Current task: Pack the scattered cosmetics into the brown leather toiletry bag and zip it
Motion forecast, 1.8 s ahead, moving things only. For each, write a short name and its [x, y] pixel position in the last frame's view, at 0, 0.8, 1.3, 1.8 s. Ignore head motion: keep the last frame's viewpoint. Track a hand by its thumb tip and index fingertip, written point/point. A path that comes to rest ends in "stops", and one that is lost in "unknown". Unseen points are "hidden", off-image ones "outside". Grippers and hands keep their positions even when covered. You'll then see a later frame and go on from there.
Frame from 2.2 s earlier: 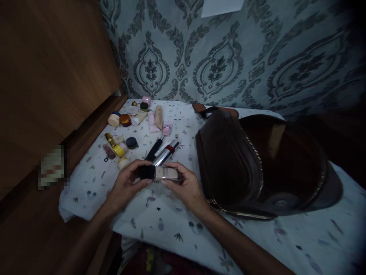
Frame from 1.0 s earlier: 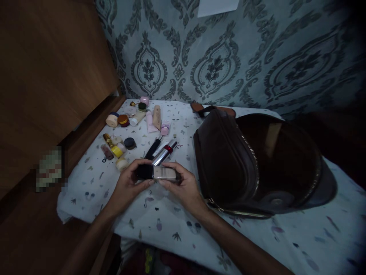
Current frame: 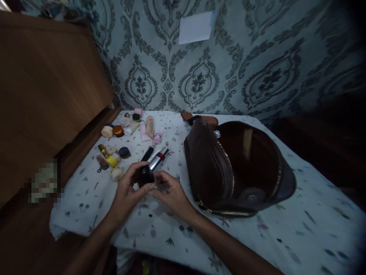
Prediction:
foundation bottle with black cap: [147, 178] [187, 188] [196, 189] [238, 196]
left hand: [154, 181]/[148, 164] [173, 203]/[157, 168] [184, 202]/[177, 183] [211, 206]/[197, 184]
right hand: [149, 189]/[150, 182] [198, 226]/[191, 188] [223, 231]/[215, 193] [250, 216]/[282, 218]

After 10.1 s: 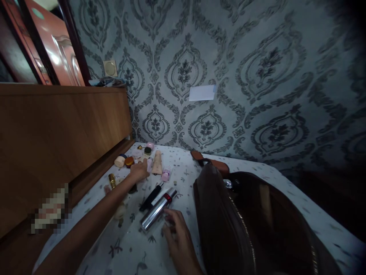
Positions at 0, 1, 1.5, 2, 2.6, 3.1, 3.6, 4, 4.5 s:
black cosmetic tube: [151, 197] [151, 197] [155, 195] [148, 191] [141, 199] [144, 196] [142, 201] stops
left hand: [150, 170]/[147, 164] [167, 177]/[165, 171] [158, 202]/[161, 193] [151, 201]/[150, 197] [143, 193]/[144, 196] [147, 206]/[147, 205] [137, 195]/[140, 196] [121, 180]/[123, 177] [132, 163]/[132, 157]

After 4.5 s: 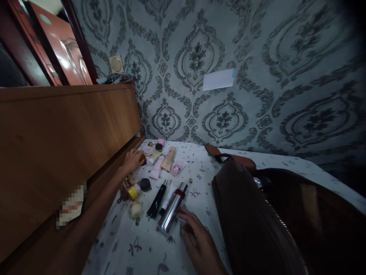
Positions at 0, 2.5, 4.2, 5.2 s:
round pink blush compact: [149, 151] [153, 151] [301, 218] [271, 211]
left hand: [144, 162]/[144, 155] [150, 147]/[153, 145] [211, 260]/[202, 240] unknown
right hand: [185, 229]/[176, 215] [185, 231]/[175, 222] [308, 248]/[296, 205] unknown

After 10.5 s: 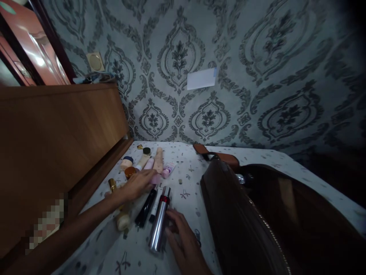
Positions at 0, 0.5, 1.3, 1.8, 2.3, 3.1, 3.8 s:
rounded pink jar: [155, 178] [154, 180] [154, 180] [154, 180] [154, 181] [173, 205] hidden
green jar with black lid: [146, 151] [146, 151] [141, 147] [137, 154] [138, 157] stops
left hand: [154, 184]/[159, 175] [151, 149]/[150, 145] [145, 149]/[145, 146] [140, 155]/[138, 151] [157, 171]/[149, 171] [165, 198]/[168, 185] outside/[209, 230]
right hand: [169, 229]/[163, 212] [169, 229]/[164, 212] [170, 228]/[164, 211] [169, 230]/[164, 211] [169, 229]/[164, 213] [171, 233]/[164, 217] outside/[231, 253]

